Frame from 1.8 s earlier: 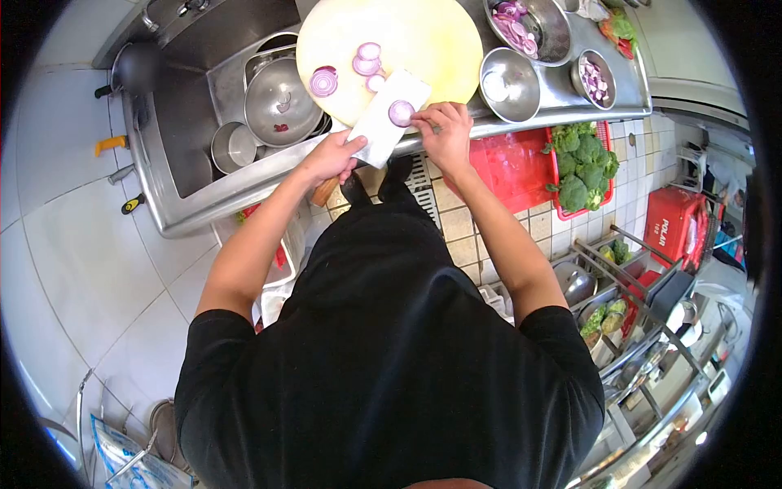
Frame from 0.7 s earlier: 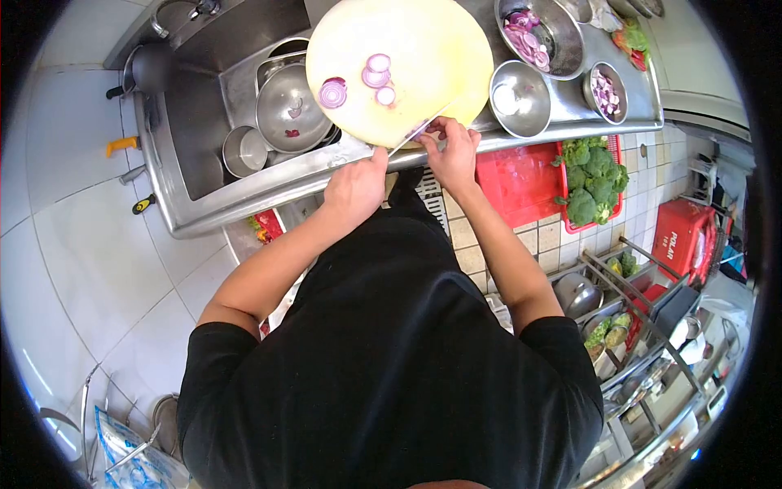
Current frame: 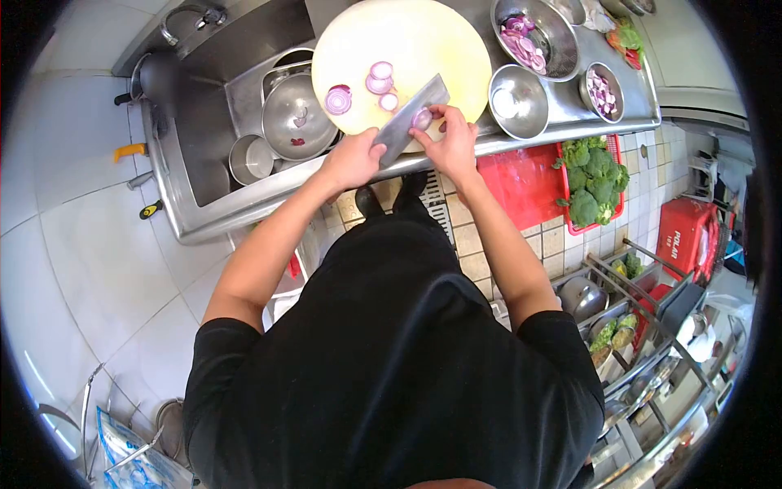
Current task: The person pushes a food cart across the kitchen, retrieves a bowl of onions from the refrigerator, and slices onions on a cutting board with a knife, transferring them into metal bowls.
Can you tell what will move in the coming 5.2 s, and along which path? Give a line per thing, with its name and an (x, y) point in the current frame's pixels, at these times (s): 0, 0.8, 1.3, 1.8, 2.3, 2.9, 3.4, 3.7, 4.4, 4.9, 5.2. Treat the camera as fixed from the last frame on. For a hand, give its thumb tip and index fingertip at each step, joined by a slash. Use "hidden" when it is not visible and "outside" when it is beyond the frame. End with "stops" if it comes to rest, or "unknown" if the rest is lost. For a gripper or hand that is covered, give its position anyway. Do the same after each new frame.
cleaver with wooden handle: (403, 126) (355, 118) (358, 146) (304, 122) (390, 130) (492, 70) (394, 116) (418, 136) (364, 105) (365, 116) (374, 122)
red onion piece: (422, 119) (396, 99) (403, 108) hidden hidden hidden hidden hidden hidden hidden hidden
bunch of red onion slices: (378, 86) (378, 86) (378, 86) (377, 86) (394, 98) (513, 99) stops
small peeled red onion: hidden hidden hidden hidden hidden (527, 25) (519, 16) (520, 14) (386, 105) (388, 111) (392, 112)
left hand: (382, 146)/(376, 138) (329, 144)/(362, 120) (320, 170)/(344, 150) (288, 142)/(293, 147) (385, 141)/(389, 144) (472, 89)/(469, 90) (382, 148)/(377, 148) (396, 161)/(387, 157) (342, 148)/(336, 138) (340, 165)/(336, 159) (340, 180)/(339, 167)
right hand: (413, 134)/(431, 112) (385, 118)/(405, 86) (404, 114)/(422, 94) (363, 118)/(373, 68) (379, 102)/(394, 72) (521, 84)/(541, 81) (514, 17)/(535, 23) (511, 13)/(534, 14) (390, 117)/(391, 97) (391, 118)/(395, 105) (390, 120)/(394, 108)

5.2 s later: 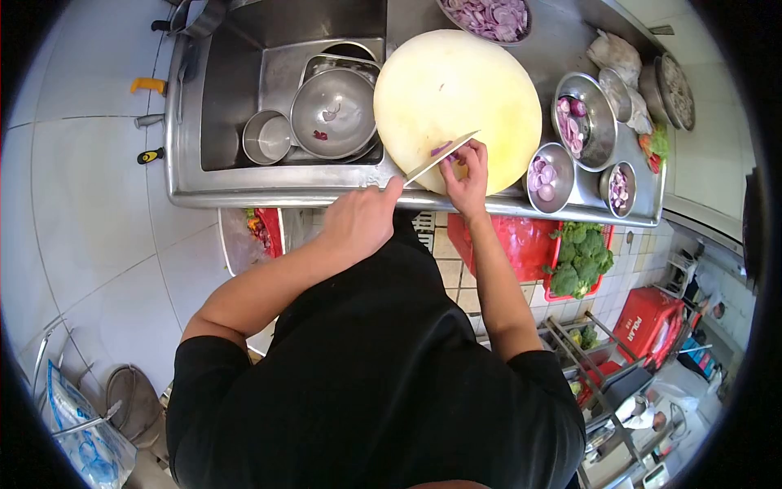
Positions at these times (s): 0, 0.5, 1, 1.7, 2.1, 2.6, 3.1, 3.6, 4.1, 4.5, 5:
cleaver with wooden handle: (435, 163) (433, 162) (433, 149) (435, 158) (440, 143) (435, 156) (447, 143) (436, 157) (446, 148) (435, 160) (445, 153)
left hand: (383, 207)/(385, 193) (378, 214)/(381, 196) (390, 189)/(392, 172) (383, 204)/(386, 187) (400, 177)/(396, 167) (387, 199)/(381, 185) (406, 179)/(399, 168) (395, 195)/(390, 183) (409, 183)/(403, 171) (394, 195)/(387, 185) (412, 185)/(405, 175)

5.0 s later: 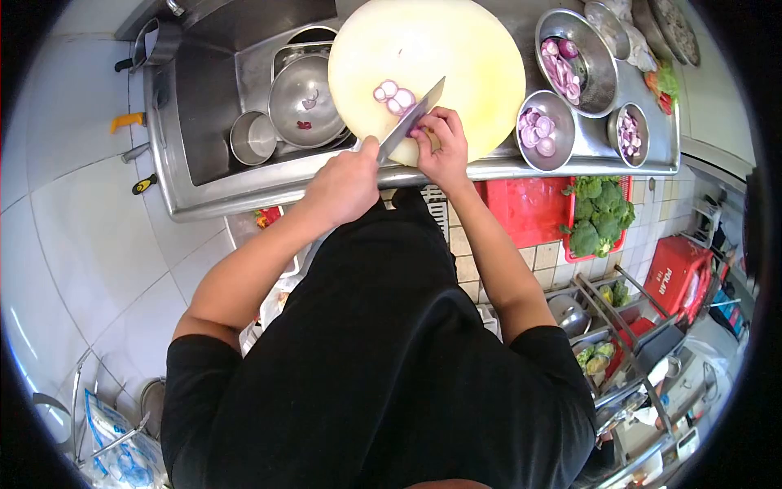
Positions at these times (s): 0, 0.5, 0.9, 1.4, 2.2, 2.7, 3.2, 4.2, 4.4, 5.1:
cleaver with wooden handle: (407, 125) (397, 106) (388, 96) (371, 107) (384, 147) (395, 148) (403, 150) (390, 117) (361, 74) (382, 148)
small peeled red onion: (417, 130) (408, 131) (409, 133) (409, 133) (422, 147) (427, 143) (429, 145) (426, 149) (426, 149) (419, 146)
left hand: (376, 166)/(367, 157) (374, 128)/(368, 121) (361, 134)/(361, 115) (334, 142)/(331, 126) (362, 168)/(371, 170) (373, 167)/(377, 170) (382, 166)/(382, 172) (382, 124)/(386, 125) (349, 106)/(355, 112) (364, 168)/(371, 172)
right hand: (415, 131)/(420, 122) (403, 141)/(410, 116) (407, 112)/(426, 84) (403, 54)/(430, 31) (417, 175)/(425, 139) (419, 177)/(426, 141) (425, 176)/(430, 140) (419, 99)/(426, 86) (419, 90)/(421, 81) (423, 161)/(418, 137)

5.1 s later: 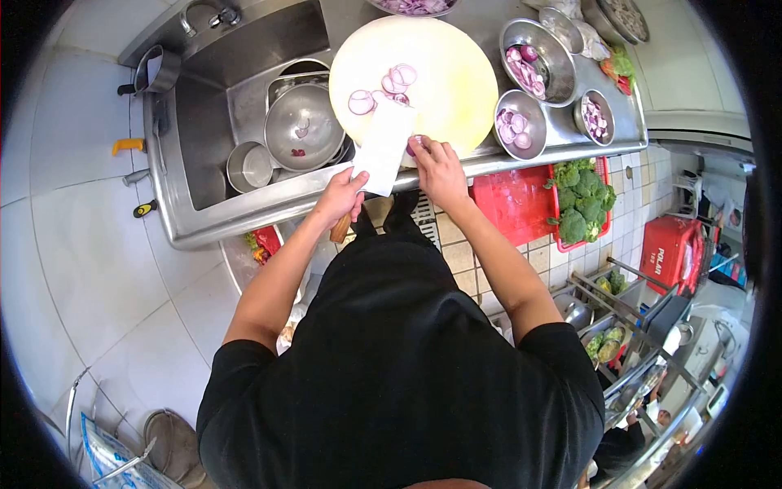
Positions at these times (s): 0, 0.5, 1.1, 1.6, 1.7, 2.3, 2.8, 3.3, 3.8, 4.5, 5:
cleaver with wooden handle: (381, 153) (379, 159) (381, 158) (401, 154) (398, 154) (405, 149) (418, 136) (416, 131) (330, 97) (325, 121) (402, 149)
small peeled red onion: (414, 147) (414, 146) (419, 147) (422, 148) (417, 149) (418, 146) (416, 139) (413, 178) (411, 178) hidden hidden
bunch of red onion slices: (385, 90) (385, 90) (385, 90) (385, 90) (385, 90) (385, 90) (385, 90) (385, 90) (385, 90) (390, 95) (407, 122)
left hand: (367, 172)/(373, 177) (363, 179)/(366, 182) (367, 176)/(369, 180) (387, 170)/(386, 178) (385, 170)/(384, 178) (390, 168)/(393, 176) (384, 170)/(375, 166) (390, 150)/(381, 144) (320, 124)/(324, 128) (313, 139)/(314, 146) (399, 161)/(402, 165)
right hand: (419, 160)/(413, 139) (420, 160)/(412, 139) (419, 175)/(421, 143) (423, 177)/(423, 146) (423, 177)/(422, 146) (446, 156)/(446, 152) (446, 153)/(447, 149) (419, 161)/(426, 146) (418, 189)/(416, 177) (381, 125)/(414, 69) (398, 123)/(416, 98)

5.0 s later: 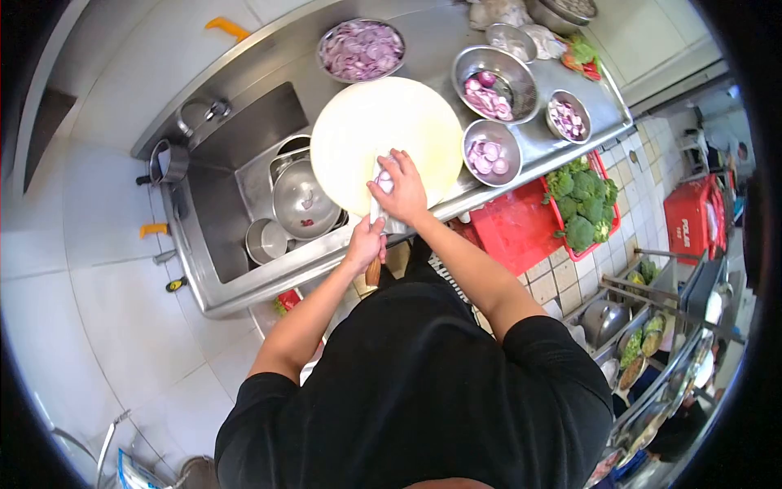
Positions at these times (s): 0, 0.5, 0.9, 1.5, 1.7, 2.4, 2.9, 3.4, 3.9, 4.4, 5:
cleaver with wooden handle: (384, 205) (455, 138) (399, 178) (330, 173) (355, 178) (360, 187) (366, 174) (369, 178) (362, 184) (371, 173) (366, 185)
bunch of red onion slices: (385, 180) (487, 156) stops
small peeled red onion: (486, 79) (486, 79) (486, 79) (415, 135) (382, 176) stops
left hand: (383, 217)/(387, 220) (444, 162)/(442, 164) (388, 204)/(379, 202) (321, 209)/(313, 207) (345, 215)/(338, 209) (340, 233)/(334, 226) (348, 216)/(341, 211) (353, 213)/(346, 208) (342, 223)/(335, 216) (353, 209)/(346, 205) (346, 221)/(338, 214)
right hand: (373, 185)/(383, 158) (508, 135)/(525, 125) (483, 86)/(484, 62) (409, 149)/(416, 125) (378, 186)/(383, 169) (379, 186)/(381, 172) (380, 186)/(383, 173) (380, 185)/(383, 174) stops

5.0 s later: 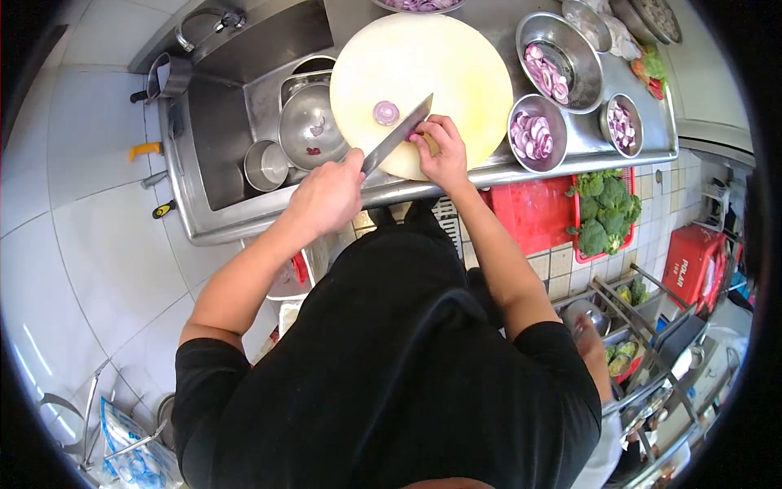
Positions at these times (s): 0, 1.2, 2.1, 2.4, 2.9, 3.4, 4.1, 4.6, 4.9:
cleaver with wooden handle: (393, 139) (383, 117) (373, 138) (378, 162) (386, 158) (396, 160) (406, 157) (415, 155) (420, 141)
small peeled red onion: (414, 133) (419, 138) (419, 138) (417, 155) (419, 156) (424, 155) (424, 157) (420, 163) (423, 150)
left hand: (360, 177)/(352, 167) (363, 146)/(364, 123) (344, 172)/(343, 163) (359, 182)/(368, 188) (367, 178)/(374, 182) (376, 180)/(380, 187) (384, 172)/(388, 183) (404, 176)/(404, 191) (405, 164)/(405, 172)
right hand: (415, 137)/(419, 129) (414, 107)/(432, 99) (431, 61)/(439, 53) (428, 162)/(423, 138) (427, 177)/(425, 146) (428, 179)/(426, 147) (432, 183)/(427, 152) (431, 186)/(425, 156) (426, 158)/(428, 132)

